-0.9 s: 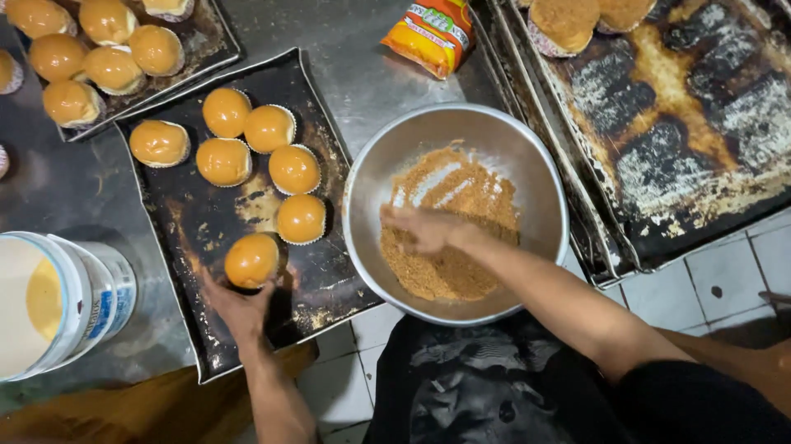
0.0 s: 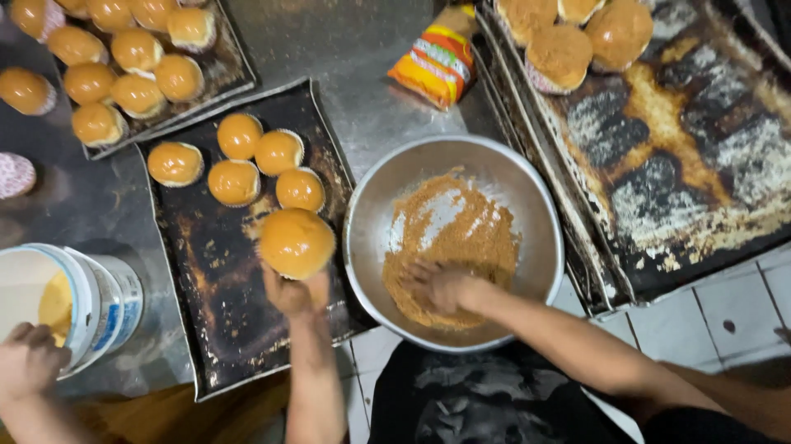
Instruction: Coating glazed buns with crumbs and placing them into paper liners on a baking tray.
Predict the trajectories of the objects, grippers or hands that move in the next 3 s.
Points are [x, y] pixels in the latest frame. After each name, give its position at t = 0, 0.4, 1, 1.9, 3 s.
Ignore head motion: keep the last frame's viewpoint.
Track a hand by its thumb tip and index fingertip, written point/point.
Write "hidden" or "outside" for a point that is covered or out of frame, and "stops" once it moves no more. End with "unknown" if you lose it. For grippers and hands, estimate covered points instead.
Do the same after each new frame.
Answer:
glazed bun in paper liner: [297, 243] [369, 223] [429, 231] [414, 219] [427, 234]
left hand: [272, 256]/[263, 222] [329, 215]/[353, 203] [409, 207]/[419, 204] [383, 212]/[404, 205] [403, 208]/[424, 211]
right hand: [427, 309]/[403, 285] [454, 313]/[451, 283] [450, 217]/[445, 206] [457, 256]/[451, 240] [481, 249]/[468, 247]

